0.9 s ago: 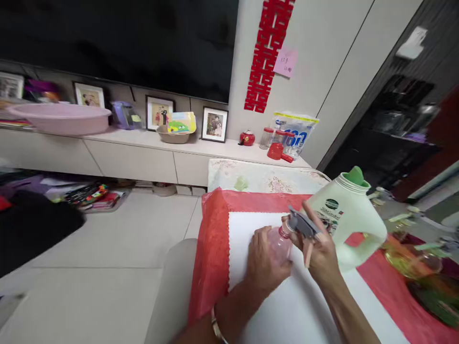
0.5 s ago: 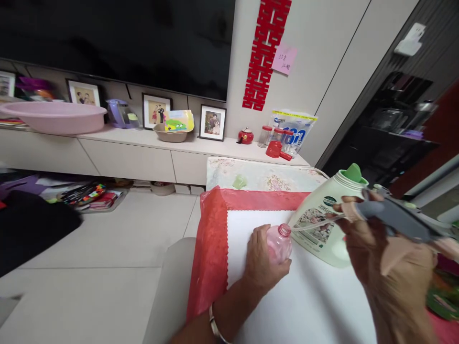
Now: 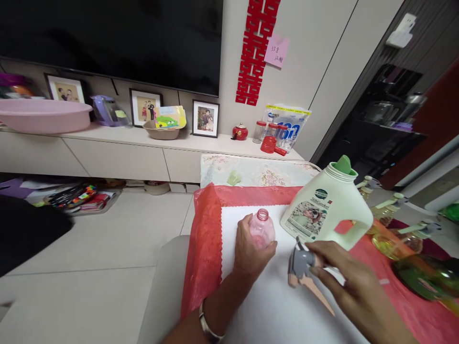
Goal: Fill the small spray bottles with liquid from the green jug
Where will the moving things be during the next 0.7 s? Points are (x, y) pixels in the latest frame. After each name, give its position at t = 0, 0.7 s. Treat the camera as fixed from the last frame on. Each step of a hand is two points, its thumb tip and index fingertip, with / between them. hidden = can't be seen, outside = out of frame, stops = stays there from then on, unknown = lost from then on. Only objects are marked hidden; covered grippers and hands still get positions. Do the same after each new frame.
grey and peach trigger spray head: (302, 265) (278, 278)
right hand: (316, 264)/(308, 249) (363, 243)/(374, 233)

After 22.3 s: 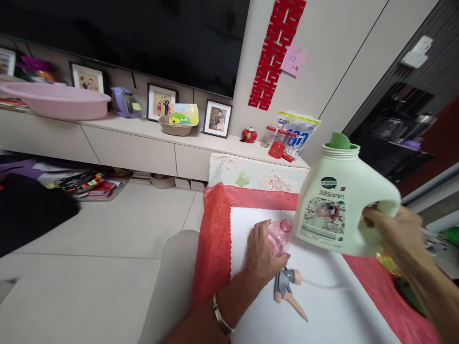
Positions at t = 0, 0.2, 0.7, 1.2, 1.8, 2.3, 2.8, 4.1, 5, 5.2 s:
small pink translucent bottle: (279, 238) (279, 238) (276, 239) (276, 237) (281, 241) (288, 257) (294, 263) (301, 277) stops
grey and peach trigger spray head: (285, 283) (285, 283) (285, 283) (285, 283) (314, 287) outside outside (347, 273) (340, 265) (334, 262)
pale green detergent jug: hidden (321, 200) (307, 213) (317, 210) stops
left hand: (281, 256)/(273, 223) (280, 255)/(273, 224) (278, 254)/(271, 222) (283, 253)/(270, 222) (291, 258)/(277, 225) (292, 278)/(290, 236) (292, 282)/(295, 241) (310, 304)/(308, 252) unknown

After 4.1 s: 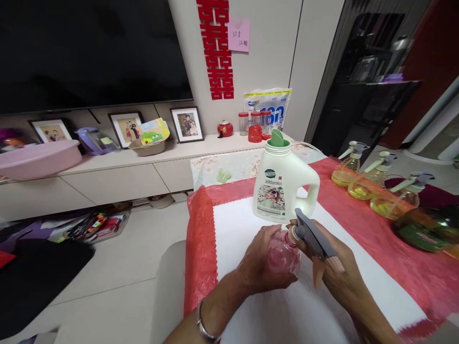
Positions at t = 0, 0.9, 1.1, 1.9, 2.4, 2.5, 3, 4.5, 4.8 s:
small pink translucent bottle: (283, 254) (279, 255) (278, 255) (287, 255) (293, 261) (294, 262) (289, 261) (283, 256) (284, 255)
grey and peach trigger spray head: (313, 239) (300, 234) (296, 233) (295, 234) (290, 232) stops
right hand: (308, 241)/(293, 220) (301, 238)/(286, 232) (299, 238)/(286, 235) (293, 241)/(286, 233) (299, 241)/(284, 232) (299, 238)/(282, 233) (293, 240)/(291, 240) (290, 241)/(291, 232) (288, 243)/(284, 230)

